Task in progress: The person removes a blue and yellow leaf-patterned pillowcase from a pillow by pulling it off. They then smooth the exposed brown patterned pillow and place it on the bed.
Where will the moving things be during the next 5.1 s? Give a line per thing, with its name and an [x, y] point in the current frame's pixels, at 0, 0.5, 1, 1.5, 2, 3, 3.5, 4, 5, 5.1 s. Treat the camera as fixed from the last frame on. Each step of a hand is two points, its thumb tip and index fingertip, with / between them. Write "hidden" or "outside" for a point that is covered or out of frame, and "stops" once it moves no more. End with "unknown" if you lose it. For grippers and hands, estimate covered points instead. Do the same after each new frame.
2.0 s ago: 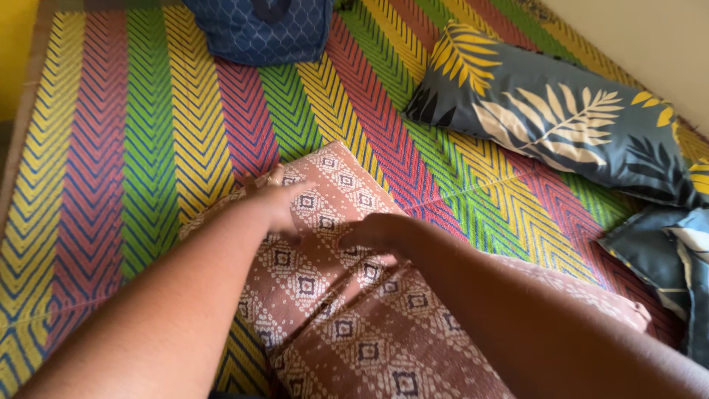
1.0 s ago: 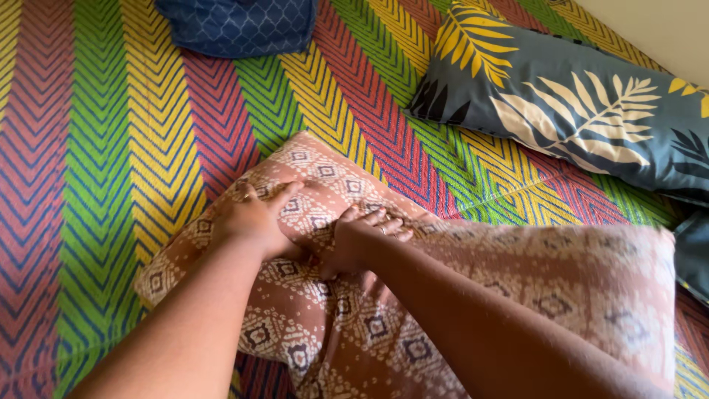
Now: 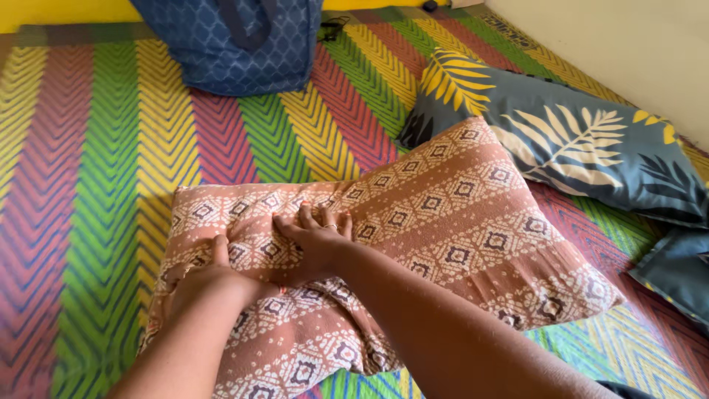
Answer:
brown patterned pillow: [360, 260] [344, 271] [328, 266] [329, 278] stops
left hand: [284, 287]/[216, 232] [243, 291]/[179, 232] [278, 293]/[234, 242] [325, 305]/[270, 237] [328, 309]/[283, 233] [329, 306]/[286, 235] [330, 304]/[287, 234] [334, 304]/[292, 235] [300, 274]/[234, 238] [300, 275]/[232, 239]
right hand: [272, 293]/[276, 217] [287, 287]/[284, 234] [374, 274]/[372, 224] [359, 287]/[363, 227] [353, 290]/[356, 223] [397, 274]/[419, 210] [364, 271]/[375, 206] [331, 325]/[331, 246] [330, 325]/[327, 250] [335, 324]/[327, 250]

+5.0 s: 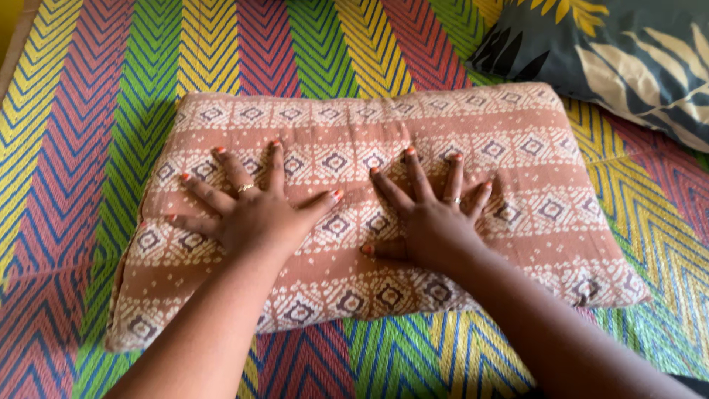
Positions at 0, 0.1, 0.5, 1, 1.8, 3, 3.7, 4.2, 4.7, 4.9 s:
left hand: [337, 194]/[269, 141] [337, 195]/[267, 142] [340, 201]/[269, 147] [359, 214]/[300, 153] [360, 211]/[303, 150] [370, 217]/[363, 162] [358, 191]/[342, 150] [283, 163]/[258, 136] [280, 153]/[249, 131] [332, 174]/[314, 136]
right hand: [362, 254]/[372, 173] [368, 254]/[372, 173] [366, 252]/[364, 181] [359, 263]/[361, 190] [431, 205]/[464, 143] [378, 195]/[371, 161] [382, 193]/[385, 146] [442, 162]/[459, 118] [458, 149]/[492, 105] [393, 186]/[403, 133]

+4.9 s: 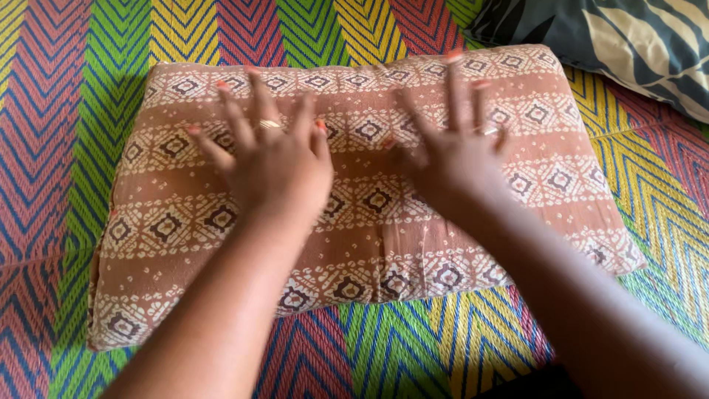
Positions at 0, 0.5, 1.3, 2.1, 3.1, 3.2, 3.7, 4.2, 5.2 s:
left hand: [318, 132]/[299, 89] [338, 166]/[331, 118] [275, 128]/[261, 90] [278, 102]/[249, 68] [327, 87]/[320, 55] [327, 87]/[318, 55] [326, 77]/[316, 45] [335, 76]/[294, 29] [293, 204]/[238, 117]
right hand: [386, 146]/[399, 87] [355, 191]/[352, 141] [458, 136]/[488, 93] [435, 110]/[457, 57] [332, 82]/[336, 55] [334, 80]/[342, 50] [392, 64]/[431, 23] [449, 84]/[514, 35] [459, 184]/[522, 132]

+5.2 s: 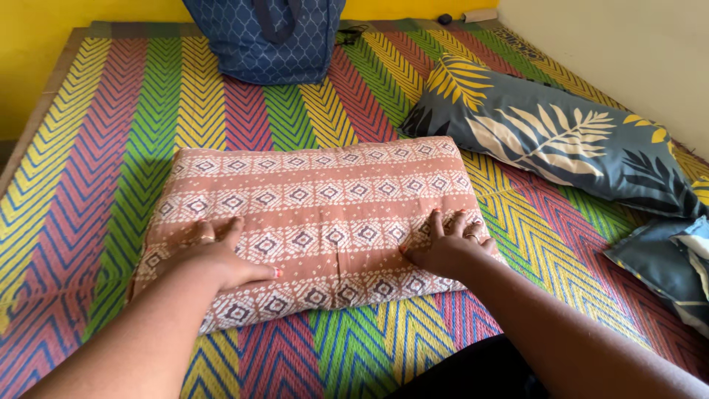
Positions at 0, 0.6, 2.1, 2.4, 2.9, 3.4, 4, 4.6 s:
left hand: [276, 271]/[235, 214] [301, 270]/[247, 214] [330, 267]/[281, 208] [330, 268]/[281, 207] [328, 264]/[281, 206] [326, 268]/[285, 208] [289, 307]/[272, 214] [296, 301]/[274, 207]
right hand: [398, 248]/[436, 209] [338, 269]/[350, 216] [386, 227]/[404, 183] [388, 248]/[408, 196] [373, 246]/[392, 190] [337, 279]/[339, 221] stops

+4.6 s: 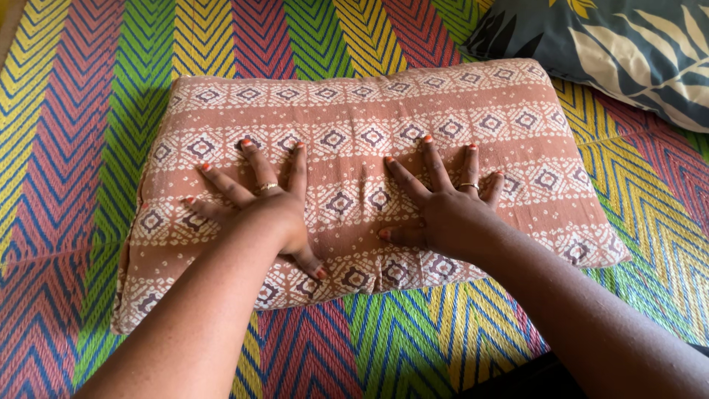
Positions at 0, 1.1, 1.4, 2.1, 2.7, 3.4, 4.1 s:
brown patterned pillow: [366, 183] [366, 183] [366, 183] [366, 183] [366, 183] [351, 168] [344, 246]
left hand: [325, 271]/[294, 140] [363, 242]/[324, 138] [366, 246]/[327, 141] [370, 242]/[319, 139] [382, 247]/[358, 146] [314, 280]/[345, 163] [283, 126]/[298, 123]
right hand: [380, 243]/[387, 165] [381, 200]/[387, 142] [358, 230]/[344, 179] [465, 134]/[513, 108] [383, 212]/[390, 145] [419, 268]/[398, 162] [495, 142]/[462, 114]

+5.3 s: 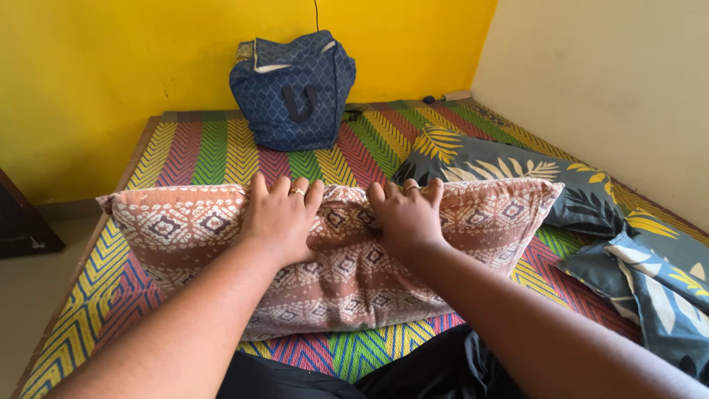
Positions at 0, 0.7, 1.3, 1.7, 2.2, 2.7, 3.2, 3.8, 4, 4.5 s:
brown patterned pillow: [338, 255] [339, 249] [342, 230] [346, 219] [352, 222] stops
left hand: [311, 259]/[317, 177] [316, 245]/[324, 176] [333, 248]/[323, 172] [337, 251]/[329, 183] [345, 243]/[325, 198] [349, 237]/[320, 201] [340, 234]/[319, 203] stops
right hand: [389, 225]/[383, 194] [386, 243]/[377, 188] [386, 222]/[378, 183] [377, 205]/[367, 180] [368, 207]/[360, 189] [368, 212]/[356, 193] [350, 230]/[355, 206] [352, 255]/[345, 226] [350, 253]/[345, 227] [347, 248]/[341, 226]

